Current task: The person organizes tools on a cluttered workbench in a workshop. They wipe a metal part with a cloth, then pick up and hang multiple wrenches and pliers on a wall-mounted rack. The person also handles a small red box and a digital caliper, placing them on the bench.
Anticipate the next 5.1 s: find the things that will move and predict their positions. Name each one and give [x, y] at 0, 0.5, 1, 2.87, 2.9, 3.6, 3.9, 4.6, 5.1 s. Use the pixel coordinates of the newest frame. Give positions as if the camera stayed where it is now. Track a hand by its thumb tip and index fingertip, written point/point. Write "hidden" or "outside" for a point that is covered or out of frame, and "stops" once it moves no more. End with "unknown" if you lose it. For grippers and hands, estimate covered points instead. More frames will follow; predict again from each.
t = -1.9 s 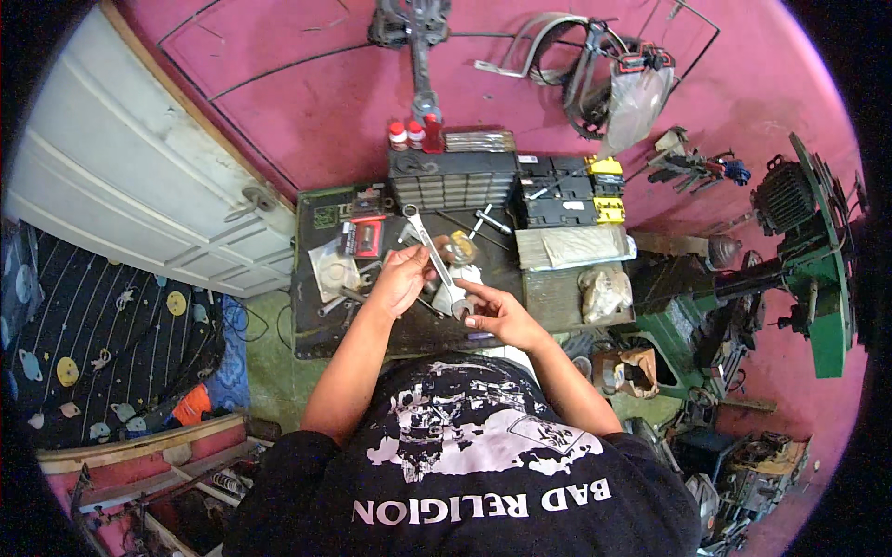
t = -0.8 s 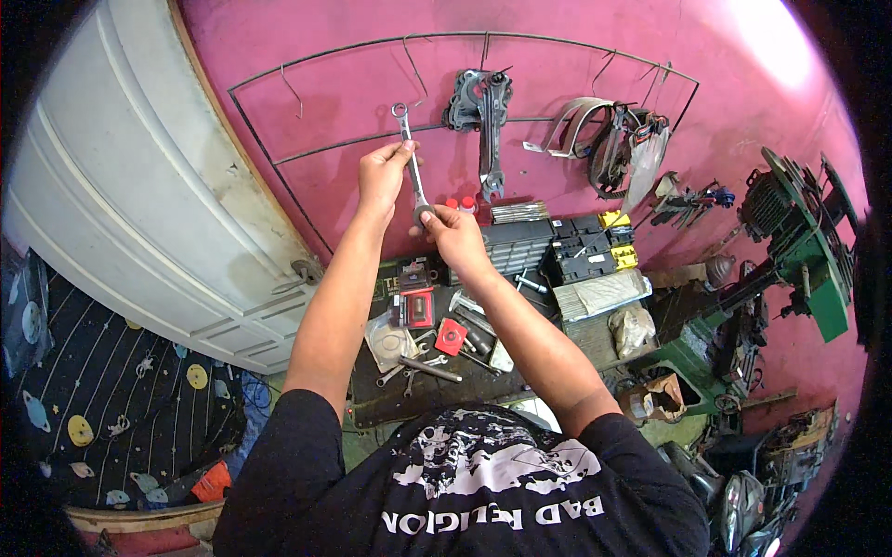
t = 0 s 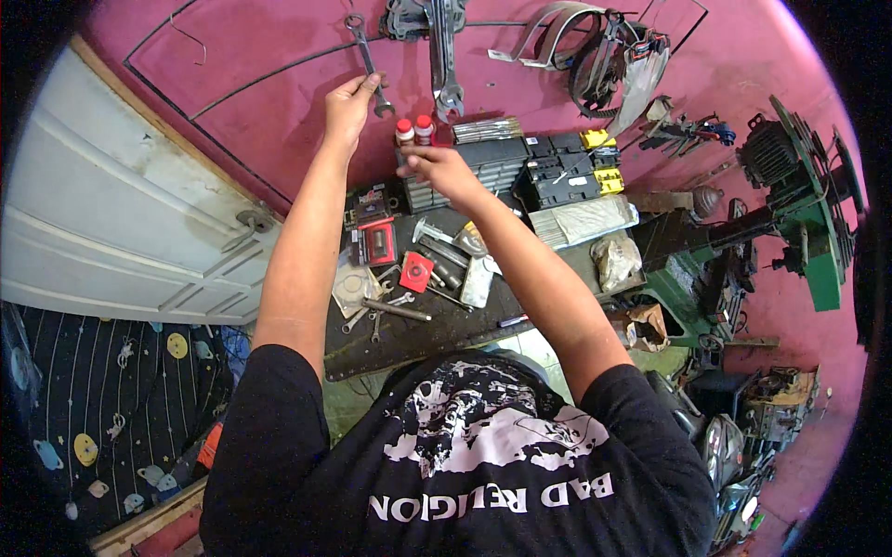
long silver combination wrench: hidden hidden hidden [368, 310] [368, 310] [385, 288] [394, 233] [387, 89] [396, 59]
left hand: [376, 77]/[383, 76] [418, 208]/[407, 198] [477, 264]/[461, 245] [359, 332]/[352, 320] [358, 331]/[352, 320] [348, 270]/[355, 264] [369, 214]/[381, 203] [373, 44]/[385, 48] [390, 15]/[383, 24]
right hand: [411, 160]/[403, 152] [525, 274]/[523, 252] [510, 265]/[512, 229] [403, 294]/[393, 285] [401, 295]/[392, 287] [418, 305]/[415, 299] [435, 271]/[430, 255] [423, 158]/[416, 135] [417, 105]/[412, 89]

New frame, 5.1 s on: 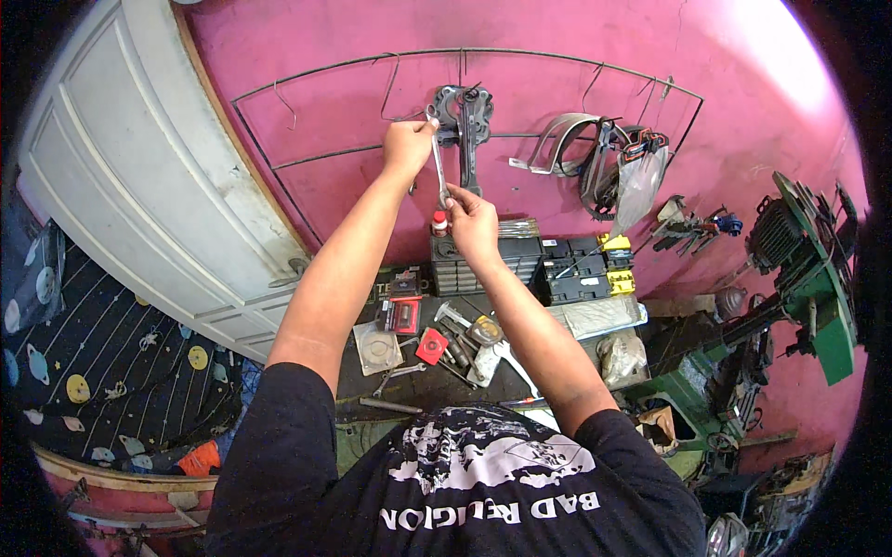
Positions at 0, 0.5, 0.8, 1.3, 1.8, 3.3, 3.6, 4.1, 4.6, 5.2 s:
long silver combination wrench: [439, 160] [438, 161] [431, 160] [427, 163] [411, 165] stops
medium silver combination wrench: [457, 376] [457, 376] [457, 376] [457, 376] [457, 376] [457, 376] [444, 376] [478, 363] [495, 361] [478, 369]
small flat red box: [431, 345] [431, 345] [431, 345] [431, 345] [431, 345] [431, 345] [431, 345] [429, 343] [401, 349] [365, 350]
left hand: [438, 123]/[433, 129] [434, 123]/[427, 131] [428, 124]/[421, 132] [422, 124]/[416, 134] [407, 141]/[401, 145] [386, 398]/[388, 389] [393, 389]/[394, 379] [428, 365]/[425, 337] [397, 366]/[393, 343] [402, 369]/[393, 356]
right hand: [449, 200]/[447, 186] [446, 201]/[445, 187] [443, 198]/[441, 184] [440, 198]/[438, 185] [427, 196]/[427, 191] [467, 393]/[471, 383] [467, 383]/[467, 380] [491, 372]/[490, 374] [506, 375]/[496, 368] [494, 393]/[487, 384]

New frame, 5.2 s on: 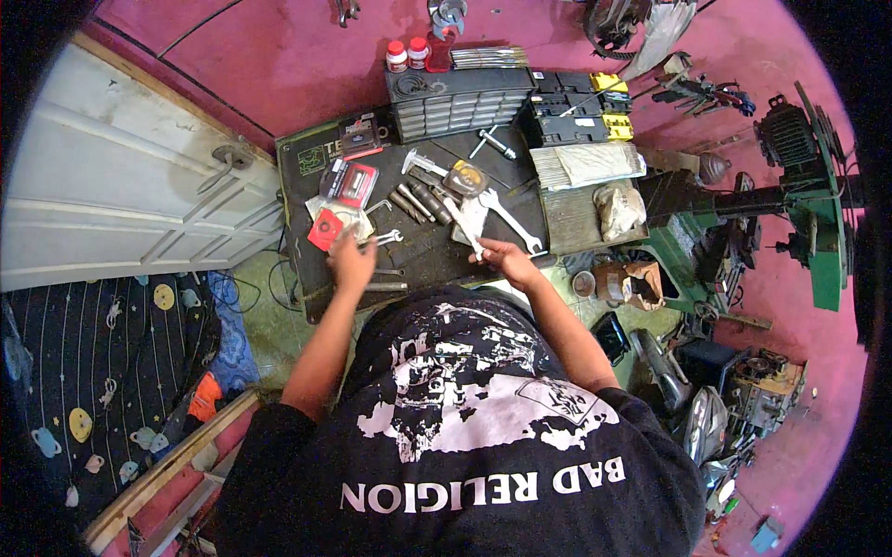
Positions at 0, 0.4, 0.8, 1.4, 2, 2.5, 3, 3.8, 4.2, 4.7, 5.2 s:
medium silver combination wrench: [464, 228] [419, 257] [426, 264] [417, 257] [416, 250] [416, 250] [416, 250] [416, 250] [416, 250] [416, 250] [418, 243]
large dark combination wrench: hidden hidden hidden hidden hidden hidden [406, 97] outside outside outside outside
left hand: [372, 240]/[359, 226] [406, 254]/[411, 251] [414, 263]/[418, 261] [412, 262]/[417, 258] [412, 256]/[415, 249] [397, 201]/[386, 171] [414, 163]/[424, 153] [381, 25]/[375, 27] [370, 48]/[371, 41] [382, 226]/[380, 221] [423, 271]/[422, 262]
right hand: [484, 252]/[473, 242] [445, 277]/[435, 265] [452, 275]/[447, 268] [447, 270]/[444, 272] [467, 240]/[477, 230] [470, 200]/[475, 196] [411, 40]/[398, 32] outside outside [405, 187]/[412, 184] [430, 267]/[439, 258]

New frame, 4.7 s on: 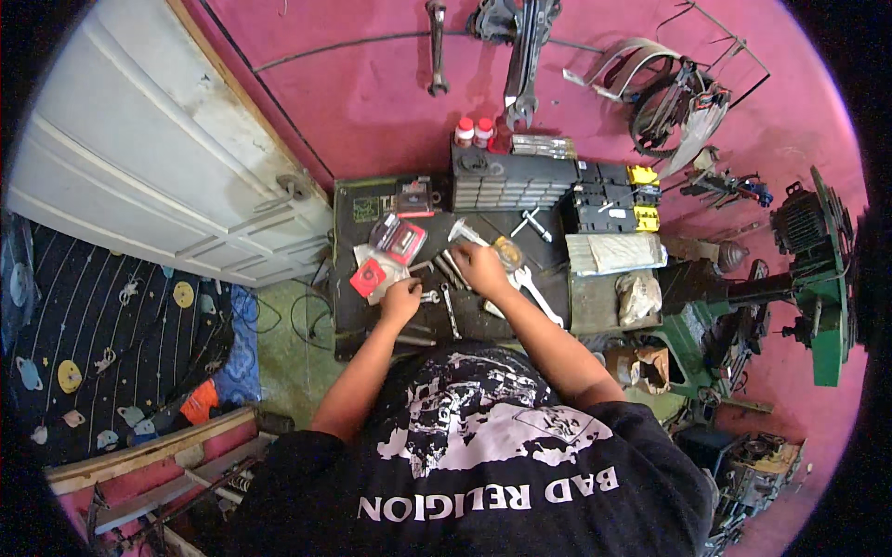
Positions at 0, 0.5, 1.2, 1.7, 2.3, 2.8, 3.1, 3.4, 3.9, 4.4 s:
medium silver combination wrench: [452, 312] [451, 305] [405, 277] [337, 171] [278, 44] [284, 60] [291, 53] [295, 50] [311, 53] [315, 58]
left hand: [421, 284]/[419, 278] [451, 332]/[450, 324] [402, 274]/[411, 274] [352, 166]/[364, 158] [315, 38]/[314, 39] [311, 48]/[311, 53] [311, 44]/[312, 47] [311, 42]/[313, 43] [328, 69]/[330, 70] [380, 221]/[380, 219]
right hand: [452, 253]/[458, 251] [457, 329]/[467, 322] [418, 315]/[418, 308] [379, 213]/[369, 211] [314, 92]/[314, 92] [316, 96]/[312, 98] [324, 85]/[318, 87] [326, 81]/[323, 78] [342, 111]/[339, 103] [427, 284]/[426, 275]

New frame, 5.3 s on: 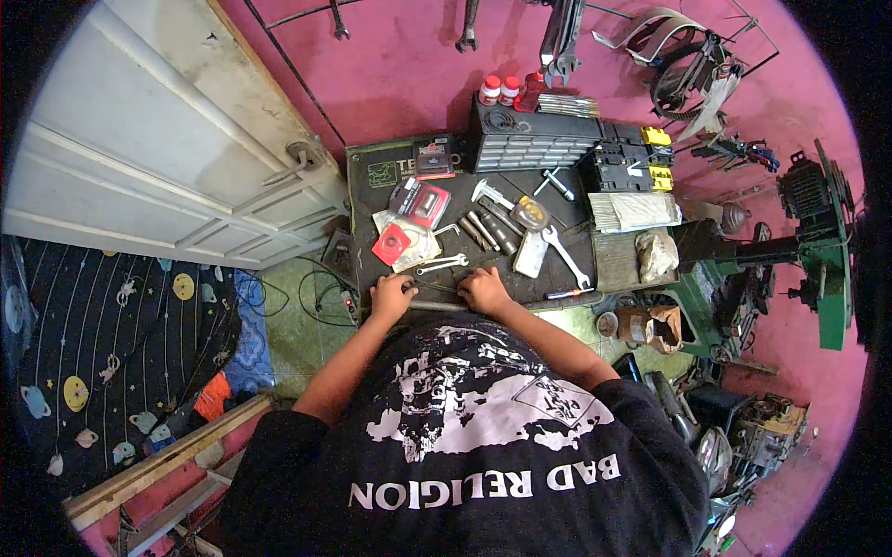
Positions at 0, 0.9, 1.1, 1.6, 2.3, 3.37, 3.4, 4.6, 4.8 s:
small dark combination wrench: [436, 287] [448, 275] [450, 273] [446, 231] [444, 209] [330, 17] [325, 13] outside outside
left hand: [415, 293]/[409, 281] [426, 289]/[424, 277] [432, 284]/[428, 277] [442, 266]/[442, 265] [439, 258]/[442, 245] [337, 74]/[346, 75] [331, 67]/[340, 69] [336, 68]/[342, 64] [349, 119]/[354, 116]
right hand: [463, 295]/[466, 291] [472, 268]/[466, 260] [474, 261]/[466, 255] [451, 208]/[439, 205] [447, 173]/[430, 176] [330, 35]/[339, 29] [326, 28]/[335, 23] [344, 18]/[354, 18] [374, 42]/[378, 40]

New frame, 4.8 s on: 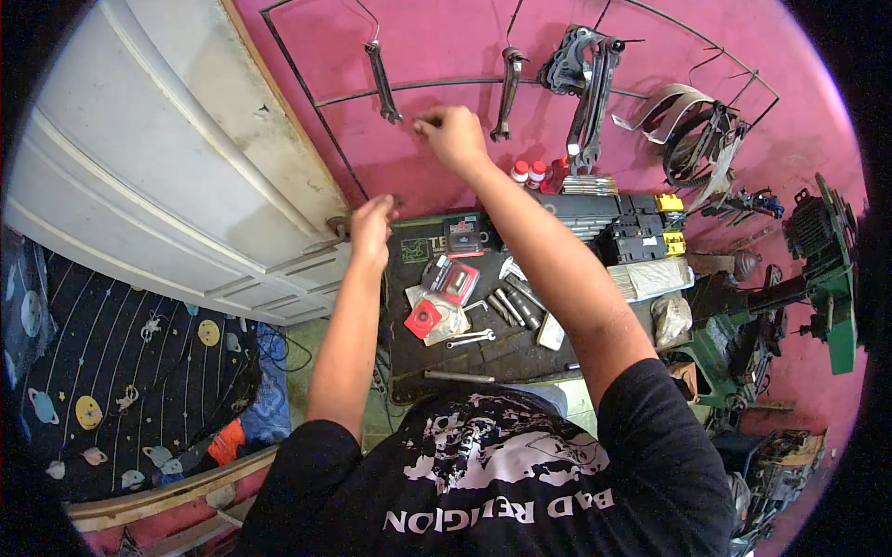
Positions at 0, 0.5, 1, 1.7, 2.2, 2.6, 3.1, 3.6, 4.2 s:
small silver combination wrench: [471, 338] [471, 338] [472, 349] [461, 330] [423, 259] [375, 156] [374, 81] [371, 86] [374, 89]
left hand: [388, 199]/[392, 196] [455, 344]/[451, 331] [454, 358]/[452, 354] [430, 307]/[434, 314] [409, 244]/[414, 238] [367, 130]/[373, 127] [363, 57]/[372, 57] [359, 60]/[367, 59] [365, 68]/[372, 66]
right hand: [415, 127]/[417, 124] [484, 336]/[482, 325] [493, 345]/[492, 339] [483, 347]/[480, 338] [445, 283]/[435, 289] [399, 192]/[383, 194] [391, 114]/[378, 117] [388, 122]/[377, 130] [388, 124]/[378, 128]

